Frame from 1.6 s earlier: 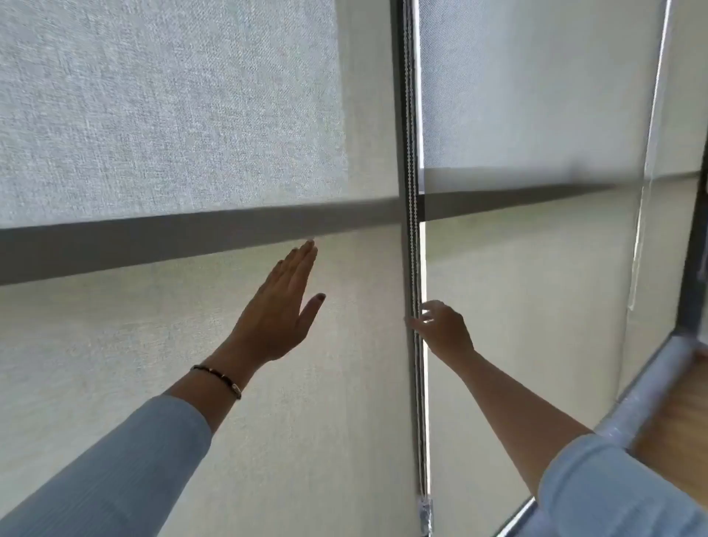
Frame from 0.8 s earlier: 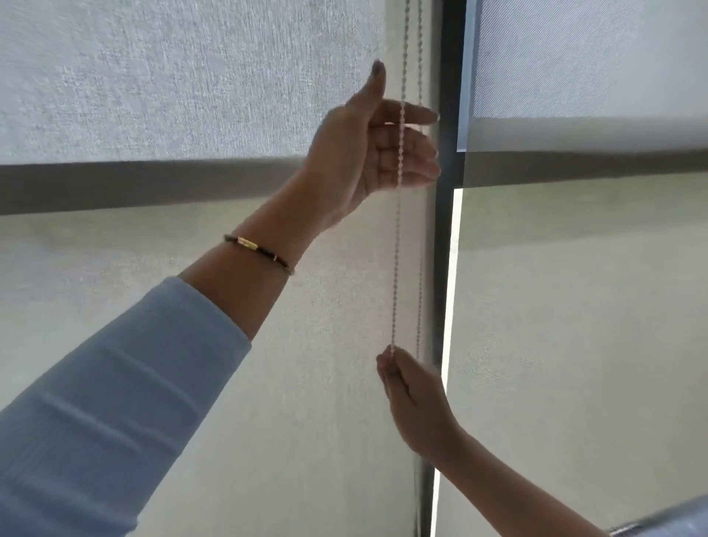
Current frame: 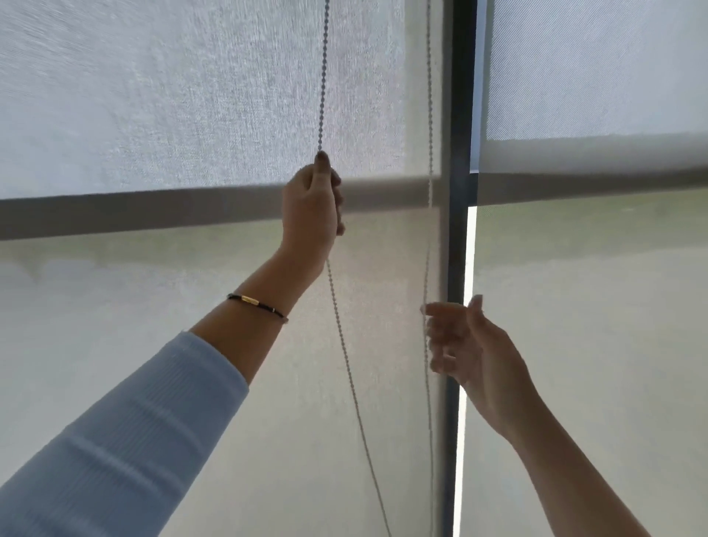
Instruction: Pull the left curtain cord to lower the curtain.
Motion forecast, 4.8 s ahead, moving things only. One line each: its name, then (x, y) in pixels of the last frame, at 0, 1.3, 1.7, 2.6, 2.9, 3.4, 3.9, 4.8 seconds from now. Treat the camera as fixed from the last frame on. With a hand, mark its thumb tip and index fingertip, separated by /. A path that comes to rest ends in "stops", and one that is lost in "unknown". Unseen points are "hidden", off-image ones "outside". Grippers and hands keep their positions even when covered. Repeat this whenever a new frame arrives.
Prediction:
white bead chain loop: (330, 271) (361, 263) (362, 255) (374, 200) (379, 196) (398, 172) (392, 174) hidden
wide grey roller blind: (216, 260) (215, 244) (217, 245) (208, 197) (214, 194) (221, 169) (218, 149) hidden
left hand: (322, 158)/(339, 189) (327, 147)/(320, 199) (360, 298)/(351, 339) (350, 319)/(369, 361) (327, 138)/(378, 169) outside/(360, 42) (391, 205)/(392, 244) unknown
right hand: (464, 304)/(424, 314) (414, 455)/(455, 469) (461, 260)/(425, 283) (389, 37)/(392, 95) (376, 243)/(373, 287) (382, 366)/(372, 403) (406, 107)/(376, 130) unknown

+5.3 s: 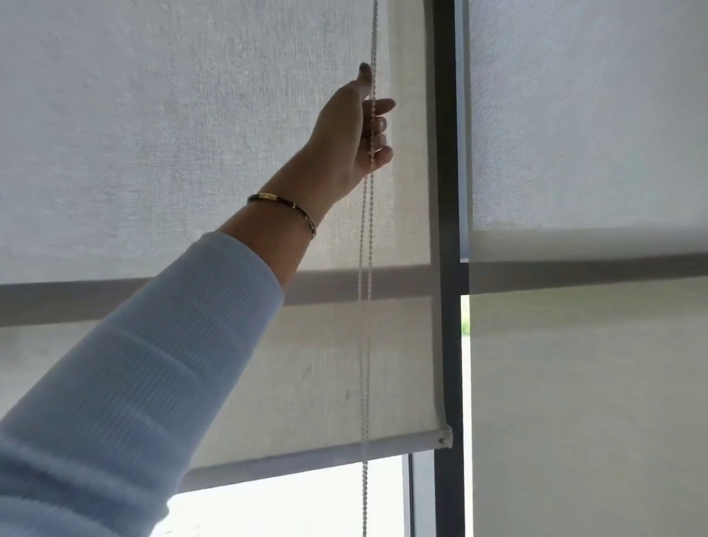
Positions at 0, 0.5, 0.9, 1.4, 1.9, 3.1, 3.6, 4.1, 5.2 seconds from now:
white bead chain loop: hidden hidden (390, 274) (422, 276) (419, 291) (477, 335) (582, 404) (549, 383) (558, 316)
wide grey roller blind: hidden hidden (212, 188) (191, 150) (198, 164) (214, 196) (220, 210) (170, 200) (108, 170)

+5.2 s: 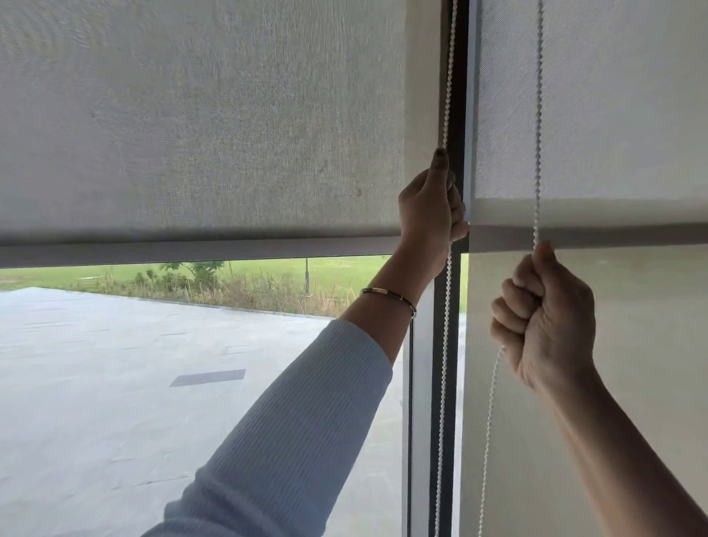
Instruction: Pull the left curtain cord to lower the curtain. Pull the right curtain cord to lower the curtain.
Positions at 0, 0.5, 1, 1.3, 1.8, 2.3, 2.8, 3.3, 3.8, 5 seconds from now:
white bead chain loop: (535, 246) (550, 259) (542, 238) (535, 241) (523, 238) hidden hidden hidden hidden hidden
wide grey roller blind: (219, 131) (226, 126) (215, 123) (210, 114) (202, 101) (202, 101) (202, 101) (202, 101) hidden hidden
left hand: (443, 161)/(443, 196) (435, 189)/(434, 224) (440, 172)/(438, 209) (448, 154)/(445, 193) (447, 175)/(454, 190) (137, 243)/(92, 189) outside unknown
right hand: (546, 241)/(544, 299) (578, 196)/(572, 251) (555, 225)/(555, 288) (545, 242)/(538, 304) (524, 237)/(496, 274) (222, 259)/(241, 213) outside outside unknown

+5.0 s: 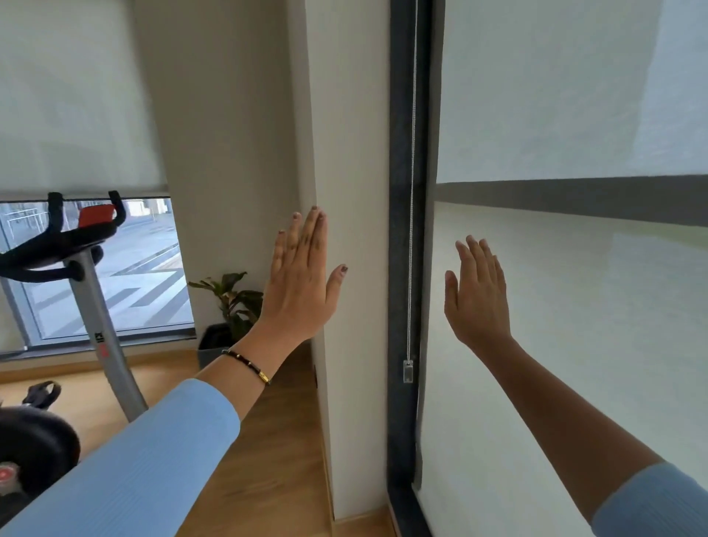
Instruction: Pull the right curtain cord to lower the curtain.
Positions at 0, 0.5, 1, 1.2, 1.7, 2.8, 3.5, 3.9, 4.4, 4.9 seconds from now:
bead chain with clear weight: (412, 210) (412, 210) (412, 210) (406, 235) (365, 225) (298, 234) (300, 230) (308, 230) (273, 222) (288, 228)
grey roller blind: (570, 260) (570, 260) (570, 260) (570, 260) (570, 260) (570, 260) (570, 260) (283, 230) (275, 226) (273, 228)
left hand: (341, 264)/(319, 215) (341, 243)/(344, 234) (357, 230)/(367, 237) (366, 227)/(375, 235) (384, 225)/(391, 226) (319, 201)/(329, 215) (287, 148)/(283, 167) (280, 169)/(277, 187) (310, 194)/(306, 182) (291, 148)/(284, 167)
right hand: (453, 273)/(461, 247) (417, 268)/(416, 265) (409, 268)/(409, 270) (407, 269)/(411, 269) (367, 291)/(364, 287) (309, 288)/(301, 295) (309, 284)/(307, 296) (303, 256)/(307, 263) (285, 252)/(273, 268) (280, 279)/(285, 304)

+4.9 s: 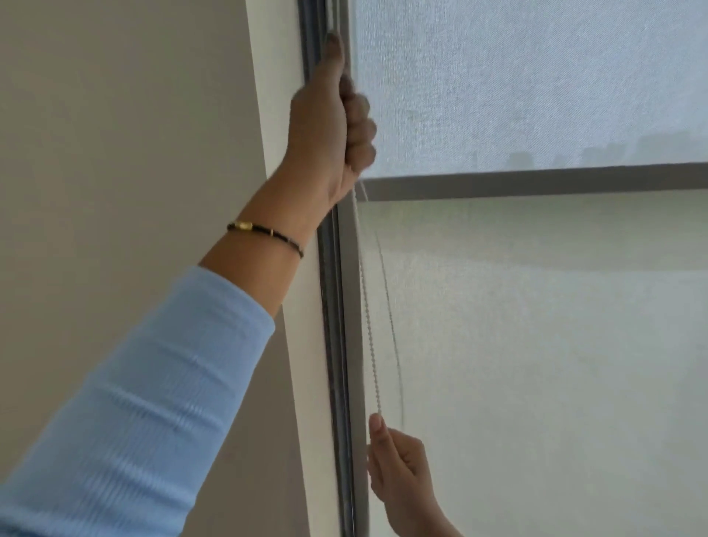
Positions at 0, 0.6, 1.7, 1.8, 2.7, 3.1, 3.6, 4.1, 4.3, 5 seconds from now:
bead chain with clear weight: (364, 277) (383, 274) (388, 292) (396, 293) (402, 264) (405, 320) (409, 221) (409, 231) (412, 271) (428, 220)
grey roller blind: (531, 266) (538, 255) (542, 251) (542, 251) (577, 231) (584, 226) (582, 201) (561, 201) (566, 194) (584, 183)
left hand: (337, 45)/(333, 99) (384, 312)/(377, 355) (389, 331)/(396, 373) (394, 332)/(397, 375) outside/(378, 26) (339, 36)/(338, 92) (405, 288)/(404, 335) (352, 199)/(395, 228) (390, 142)/(384, 209) outside
right hand: (374, 422)/(393, 469) (401, 178)/(370, 196) (386, 229)/(378, 255) (390, 210)/(379, 240) (399, 404)/(419, 459) (497, 264)/(497, 287) (415, 97)/(382, 103) (415, 100)/(409, 161) (414, 164)/(399, 220) (446, 220)/(430, 250)

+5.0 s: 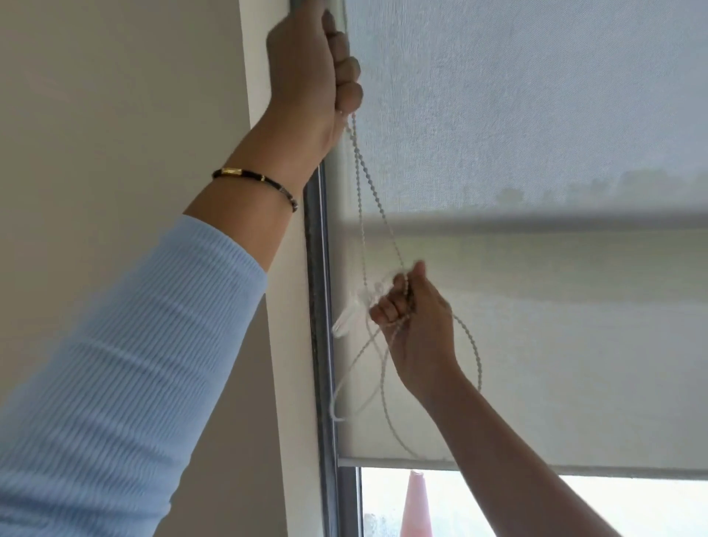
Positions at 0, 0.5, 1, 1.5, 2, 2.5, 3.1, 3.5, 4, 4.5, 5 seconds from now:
bead chain with clear weight: (393, 266) (365, 301) (365, 295) (365, 283) (379, 287) (392, 280) (366, 273) (378, 275) (376, 277) (378, 267) (376, 230)
grey roller blind: (525, 235) (525, 235) (523, 238) (521, 211) (520, 204) (519, 203) (529, 165) (525, 152) (529, 127) (533, 118) (555, 110)
left hand: (328, 29)/(313, 43) (327, 77)/(316, 127) (325, 106)/(314, 160) (373, 298)/(366, 350) (395, 379)/(377, 419) (341, 315)/(364, 320) (346, 71)/(362, 103) (345, 133)/(338, 180) (385, 318)/(367, 357) (346, 279)/(377, 315) (364, 39)/(363, 68)
right hand: (413, 263)/(398, 290) (414, 346)/(414, 362) (409, 393)/(415, 420) (429, 229)/(404, 243) (373, 156)/(360, 179) (395, 290)/(385, 315) (382, 470)/(382, 495) (414, 370)/(394, 391) (384, 152)/(361, 188) (386, 201)/(383, 252) (380, 219)/(393, 266)

